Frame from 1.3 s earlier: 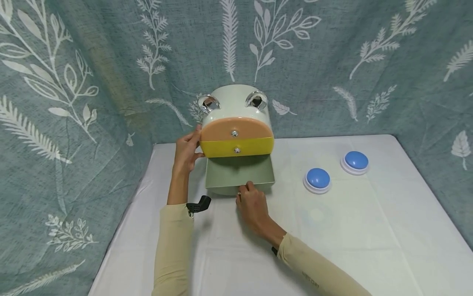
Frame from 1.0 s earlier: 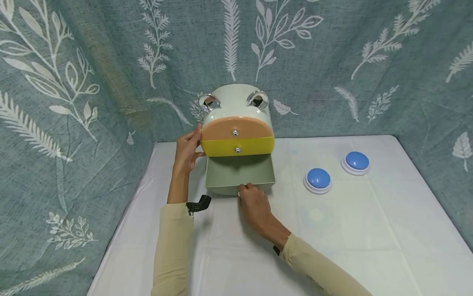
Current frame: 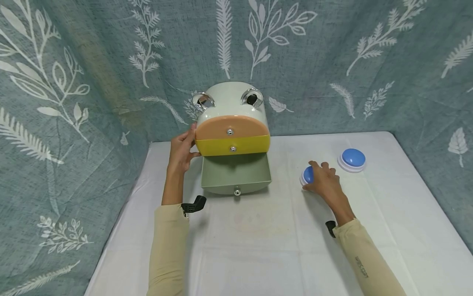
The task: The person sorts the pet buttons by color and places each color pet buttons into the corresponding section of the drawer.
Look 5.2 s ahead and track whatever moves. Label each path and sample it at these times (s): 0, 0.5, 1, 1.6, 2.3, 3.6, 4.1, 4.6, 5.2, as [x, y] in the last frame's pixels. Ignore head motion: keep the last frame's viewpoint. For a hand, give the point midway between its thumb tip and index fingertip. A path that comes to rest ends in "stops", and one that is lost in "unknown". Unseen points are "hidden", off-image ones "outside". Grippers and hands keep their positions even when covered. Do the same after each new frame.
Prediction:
blue pet button with white base: [311, 177] [311, 177] [301, 163] [239, 168] [224, 175] [233, 177] stops
blue pet button with white base: [353, 160] [353, 160] [353, 160] [353, 160] [353, 160] hidden [349, 157] [335, 148] [273, 162]
right hand: [296, 174] [297, 175] [288, 161] [228, 168] [213, 175] [328, 140] [336, 156] [321, 146] [261, 162]

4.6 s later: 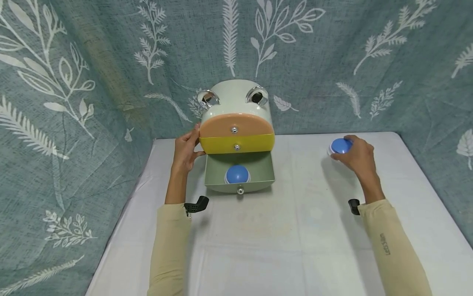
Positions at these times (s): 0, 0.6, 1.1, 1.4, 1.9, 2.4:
blue pet button with white base: [237, 175] [237, 175] [237, 175] [229, 175] [224, 175] [224, 175]
blue pet button with white base: [341, 148] [277, 161] [254, 170] [250, 172] stops
right hand: [326, 146] [265, 161] [243, 172] [237, 174] [236, 164] [229, 191]

